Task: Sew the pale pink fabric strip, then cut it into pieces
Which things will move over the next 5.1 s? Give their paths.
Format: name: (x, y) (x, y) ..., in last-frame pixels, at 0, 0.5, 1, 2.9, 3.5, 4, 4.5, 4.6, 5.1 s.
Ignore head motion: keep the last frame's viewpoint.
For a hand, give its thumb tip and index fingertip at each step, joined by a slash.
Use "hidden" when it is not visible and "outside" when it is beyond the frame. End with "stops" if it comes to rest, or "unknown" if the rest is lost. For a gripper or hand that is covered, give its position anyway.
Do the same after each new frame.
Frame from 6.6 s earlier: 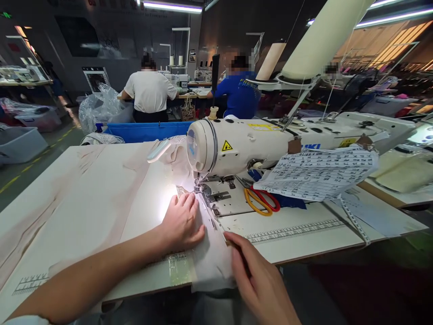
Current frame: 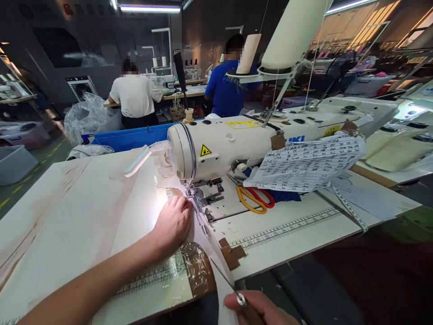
pale pink fabric strip: (205, 239) (201, 229) (190, 217) (207, 235) (202, 233) (205, 234) stops
wooden-handled awl: hidden (225, 262) (206, 219) hidden hidden hidden hidden (227, 252) (218, 238)
left hand: (190, 211)/(190, 209) (184, 198)/(186, 204) (192, 201)/(190, 203) (190, 209)/(193, 207) (187, 214)/(196, 206) (186, 215)/(195, 207) (185, 210)/(196, 207) stops

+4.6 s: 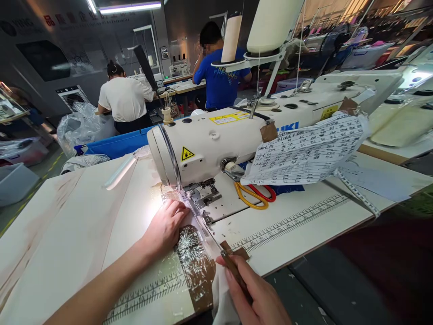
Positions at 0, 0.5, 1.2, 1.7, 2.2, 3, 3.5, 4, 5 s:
pale pink fabric strip: (205, 237) (204, 237) (204, 252) (200, 253) (184, 240) (188, 234) (189, 231) (188, 232) (203, 249)
wooden-handled awl: (227, 258) (215, 244) (208, 231) (205, 229) (177, 268) (200, 221) (199, 221) (199, 221) hidden
left hand: (179, 216)/(193, 212) (180, 214)/(190, 212) (182, 218)/(190, 214) (180, 216)/(187, 208) (183, 202)/(184, 208) (180, 203)/(183, 207) (184, 205)/(184, 207) unknown
right hand: (226, 271)/(215, 262) (216, 251)/(206, 251) (208, 236)/(201, 237) (206, 236)/(198, 236) (193, 277)/(176, 261) (209, 230)/(199, 220) (207, 231)/(199, 218) (208, 237)/(199, 219) unknown

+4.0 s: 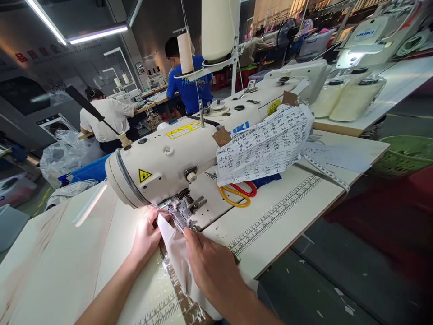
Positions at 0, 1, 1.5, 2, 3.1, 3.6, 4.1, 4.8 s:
pale pink fabric strip: (176, 247) (192, 263) (193, 264) (193, 266) (185, 259) (183, 254) (183, 256) (185, 250)
wooden-handled awl: (185, 233) hidden hidden (208, 273) (190, 255) (189, 252) (188, 250) (193, 264)

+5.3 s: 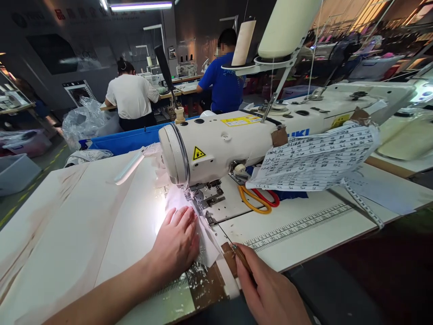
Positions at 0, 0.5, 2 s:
pale pink fabric strip: (202, 233) (190, 210) (175, 196)
wooden-handled awl: (237, 251) (238, 253) (199, 246)
left hand: (196, 237)/(198, 219) (195, 237)/(199, 220) (187, 218)/(190, 220)
right hand: (242, 259)/(231, 245) (241, 259)/(233, 246) (198, 242)/(191, 235)

